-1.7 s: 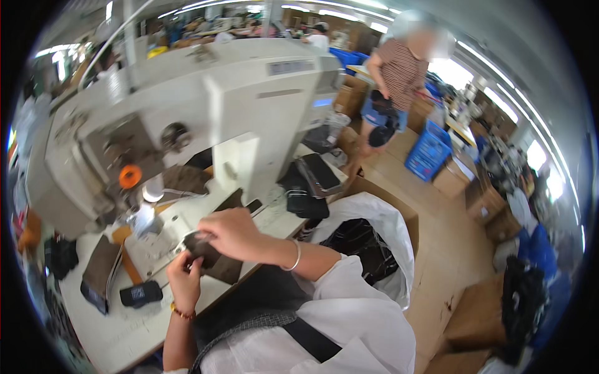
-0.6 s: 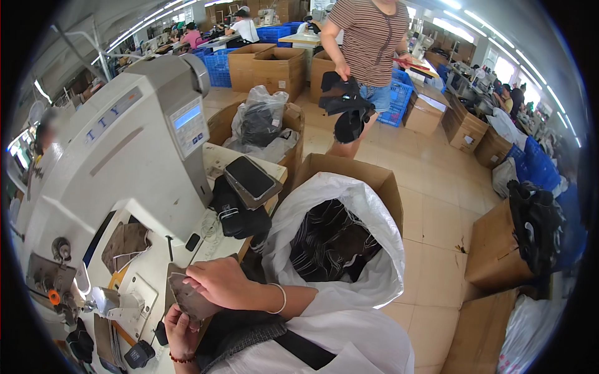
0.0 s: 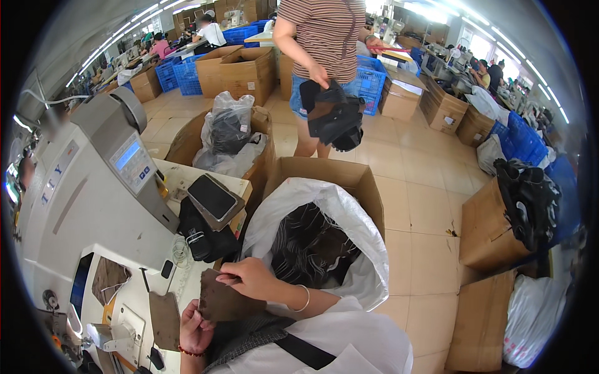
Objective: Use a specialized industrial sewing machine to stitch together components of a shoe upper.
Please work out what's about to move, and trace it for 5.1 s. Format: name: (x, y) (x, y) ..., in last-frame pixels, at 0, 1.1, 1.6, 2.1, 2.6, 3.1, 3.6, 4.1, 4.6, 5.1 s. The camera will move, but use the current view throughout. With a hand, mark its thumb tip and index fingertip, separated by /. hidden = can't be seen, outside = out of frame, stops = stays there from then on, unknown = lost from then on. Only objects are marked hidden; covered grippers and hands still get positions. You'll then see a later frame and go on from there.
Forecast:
brown fabric panel: (226, 299) (255, 286) (247, 286) (245, 288) (244, 293) (251, 281) (247, 292) (247, 291) (244, 289) (239, 290)
left hand: (195, 311)/(199, 304) (250, 317)/(240, 308) (231, 304)/(234, 306) (225, 304)/(225, 305) (222, 309)/(227, 310) (230, 315)/(229, 308) (233, 309)/(229, 311) (225, 309)/(228, 309) (222, 304)/(226, 306) (216, 305)/(221, 306)
right hand: (217, 280)/(226, 276) (245, 268)/(252, 266) (241, 269)/(248, 267) (239, 272)/(246, 269) (239, 276)/(245, 273) (243, 263)/(251, 259) (240, 276)/(243, 272) (240, 275)/(243, 272) (234, 272)/(240, 268) (231, 270)/(238, 268)

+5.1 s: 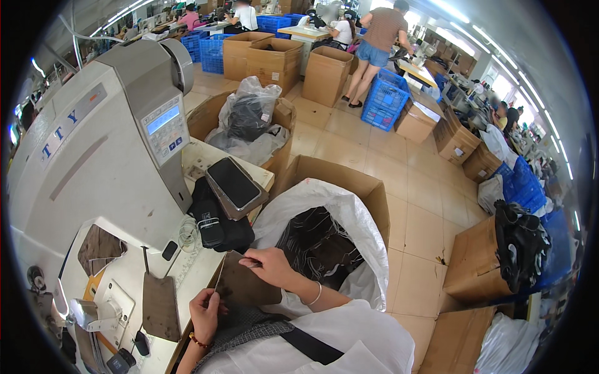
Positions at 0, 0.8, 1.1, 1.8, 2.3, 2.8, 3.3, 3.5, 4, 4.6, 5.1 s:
brown fabric panel: (244, 283) (243, 283) (248, 288) (248, 301) (247, 314) (252, 302) (234, 293) (228, 295) (194, 323) (149, 330) (157, 334)
left hand: (215, 296)/(221, 297) (217, 296)/(221, 297) (229, 299)/(224, 301) (225, 295)/(219, 299) (227, 297)/(221, 290) (206, 292)/(207, 286) (198, 285)/(202, 279) (202, 290)/(201, 282) (175, 336)/(171, 324) (156, 341)/(145, 320) (163, 358)/(161, 357)
right hand: (241, 262)/(247, 261) (240, 262)/(246, 261) (238, 269)/(247, 266) (239, 284)/(238, 280) (229, 295)/(235, 292) (237, 284)/(243, 280) (225, 266)/(234, 266) (215, 269)/(223, 267) (180, 269)/(172, 258) (132, 320)/(125, 312) (140, 322)/(136, 322)

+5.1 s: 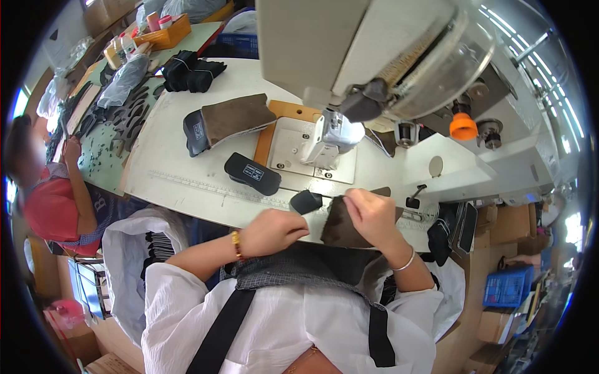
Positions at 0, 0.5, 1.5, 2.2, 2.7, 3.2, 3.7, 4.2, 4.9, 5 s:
brown fabric panel: (347, 224) (355, 206) (349, 170) (343, 171) (355, 185) (342, 193) (341, 187) stops
black tongue piece with printed label: (253, 173) (260, 178) (259, 178) (274, 162) (322, 183) (317, 180) (315, 176) (312, 176) (310, 170) (310, 171)
left hand: (305, 231)/(303, 228) (248, 186)/(252, 173) (244, 181)/(249, 172) (256, 158)/(274, 141) (314, 170)/(338, 154) (304, 161)/(307, 158) (306, 158)/(306, 152) (297, 155)/(307, 149) (303, 151)/(316, 148) (302, 151)/(315, 148)
right hand: (347, 200)/(349, 198) (361, 169)/(356, 161) (358, 149)/(356, 139) (363, 151)/(361, 145) (360, 164)/(364, 157) (355, 182)/(355, 175) (386, 150)/(369, 156) (362, 181)/(355, 173) (353, 173)/(358, 151) (353, 175)/(357, 152)

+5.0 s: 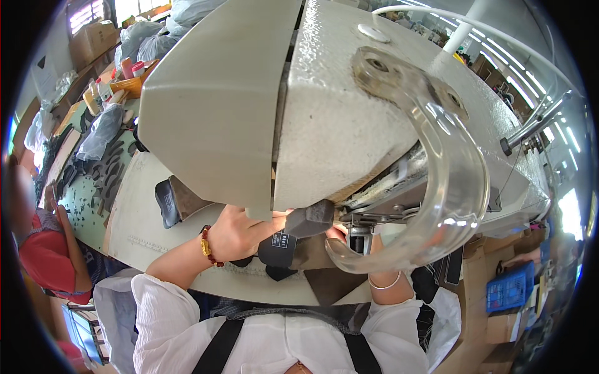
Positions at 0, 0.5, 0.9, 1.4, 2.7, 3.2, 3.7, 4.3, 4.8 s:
brown fabric panel: (312, 253) (311, 250) (305, 247) (314, 240) (310, 246) hidden hidden hidden hidden
black tongue piece with printed label: (278, 246) (278, 240) (267, 229) (280, 246) (281, 255) (281, 243) hidden hidden hidden
left hand: (269, 225)/(281, 223) (267, 223)/(276, 217) (269, 218)/(279, 206) (267, 244)/(285, 233) (272, 238)/(282, 234) (269, 225)/(271, 225) (274, 212)/(280, 214) (279, 232)/(284, 228) (275, 232)/(283, 230)
right hand: (324, 241)/(327, 217) (350, 214)/(333, 212) (310, 255)/(302, 241) (312, 261)/(306, 258) (302, 267)/(299, 269) (310, 249)/(297, 246) (314, 236)/(299, 227) stops

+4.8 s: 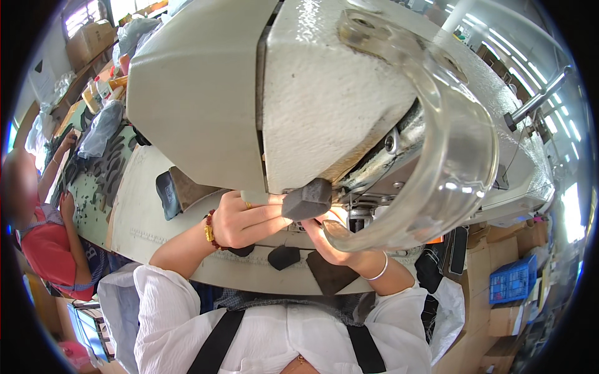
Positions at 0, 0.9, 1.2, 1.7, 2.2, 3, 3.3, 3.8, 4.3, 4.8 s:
brown fabric panel: hidden hidden hidden hidden hidden (215, 170) (190, 163) (200, 171) (208, 172) (202, 175)
black tongue piece with printed label: hidden hidden hidden hidden hidden (170, 190) (149, 181) (154, 189) (169, 187) (171, 192)
left hand: (276, 220)/(283, 217) (268, 201)/(269, 203) (263, 190)/(263, 188) (247, 173)/(251, 172) (242, 149)/(243, 142) (173, 172)/(174, 160) (156, 172)/(151, 163) (162, 180)/(156, 173) (174, 175)/(164, 161) (162, 165)/(167, 161)
right hand: (311, 221)/(299, 216) (316, 221)/(318, 208) (313, 216)/(314, 202) (296, 194)/(301, 189) (306, 198)/(306, 192) (339, 263)/(337, 251) (348, 265)/(347, 252) (348, 265)/(349, 251) (345, 265)/(346, 251) (221, 200)/(219, 151)

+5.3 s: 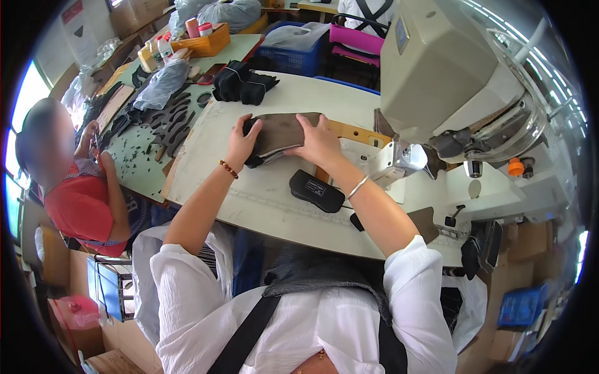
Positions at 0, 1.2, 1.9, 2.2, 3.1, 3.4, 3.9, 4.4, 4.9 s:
small stack of black fabric pieces: (357, 222) (358, 228) (222, 228) (239, 249) (239, 260) (236, 258) (217, 245) (239, 245) (236, 242)
left hand: (259, 121)/(251, 115) (343, 249)/(338, 227) (220, 222)/(222, 221) (234, 244)/(232, 247) (235, 247)/(237, 250) (236, 245)/(242, 245) (218, 234)/(221, 235) (234, 239)/(231, 244) (232, 234)/(227, 237)
right hand: (285, 156)/(301, 116) (363, 229)/(367, 225) (267, 275)/(273, 271) (251, 258)/(258, 257) (252, 253)/(253, 247) (257, 247)/(257, 247) (269, 236)/(268, 237) (252, 251)/(252, 249) (251, 260)/(261, 259)

